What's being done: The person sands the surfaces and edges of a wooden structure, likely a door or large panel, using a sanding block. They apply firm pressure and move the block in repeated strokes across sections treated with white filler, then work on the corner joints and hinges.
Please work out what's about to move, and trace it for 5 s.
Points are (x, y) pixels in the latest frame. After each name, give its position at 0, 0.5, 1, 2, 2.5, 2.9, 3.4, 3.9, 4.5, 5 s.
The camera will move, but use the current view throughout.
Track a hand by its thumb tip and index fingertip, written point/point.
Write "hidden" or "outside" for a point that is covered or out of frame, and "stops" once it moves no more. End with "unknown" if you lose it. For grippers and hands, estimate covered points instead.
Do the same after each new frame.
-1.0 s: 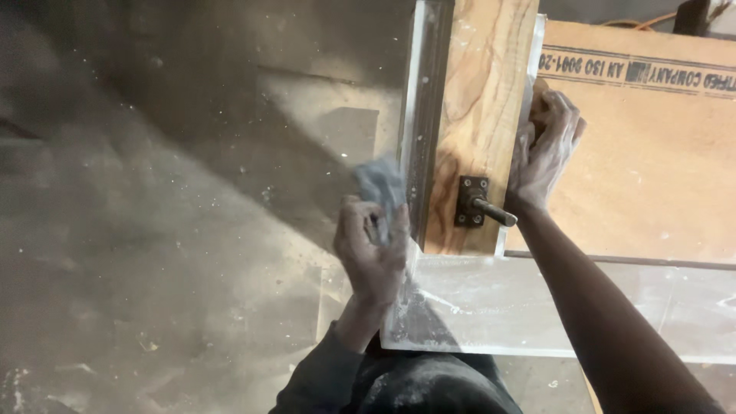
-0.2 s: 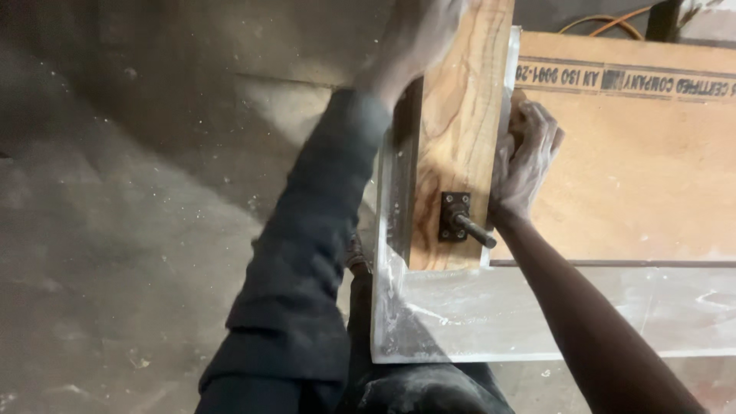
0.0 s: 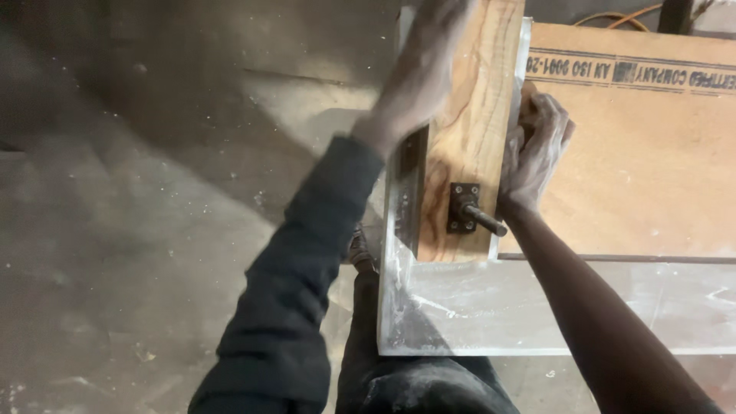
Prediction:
blue-gray sandpaper sheet: (404, 266) (423, 302) (449, 135) (427, 52) (397, 162) (392, 153) (423, 237) (399, 254) (491, 222) (475, 243)
small brown wooden sanding block: (529, 108) (534, 109) (539, 106) (539, 98) (531, 100) (531, 98) (531, 102) (538, 108) (582, 124) (574, 125)
left hand: (441, 39)/outside (421, 326)/(434, 293) (437, 154)/(486, 147) (421, 95)/(471, 58) (398, 181)/(450, 167) (391, 188)/(443, 179) (418, 287)/(464, 266) (404, 272)/(457, 262) (527, 216)/(531, 179) (468, 323)/(448, 292)
right hand: (514, 122)/(537, 94) (518, 122)/(547, 91) (517, 120)/(540, 90) (514, 118)/(545, 81) (516, 111)/(545, 80) (513, 113)/(541, 81) (517, 112)/(537, 79) (527, 130)/(544, 100) (569, 150)/(582, 112) (557, 144)/(576, 99)

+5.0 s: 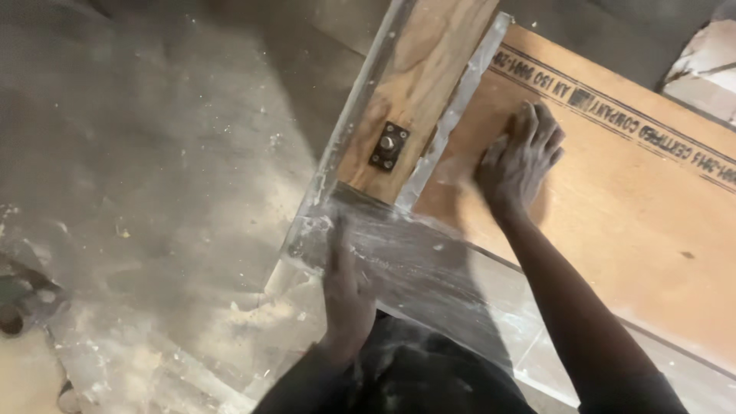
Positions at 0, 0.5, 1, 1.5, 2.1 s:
blue-gray sandpaper sheet: (388, 186) (365, 197) hidden hidden hidden
small brown wooden sanding block: (520, 129) (515, 115) (509, 115) (516, 110) hidden
left hand: (357, 259)/(345, 214) (384, 170)/(333, 147) (361, 176)/(303, 161) (398, 201)/(342, 172) (385, 261)/(402, 260)
right hand: (502, 144)/(524, 103) (506, 141)/(523, 101) (507, 138)/(514, 97) (504, 138)/(522, 90) (399, 283)/(395, 230)

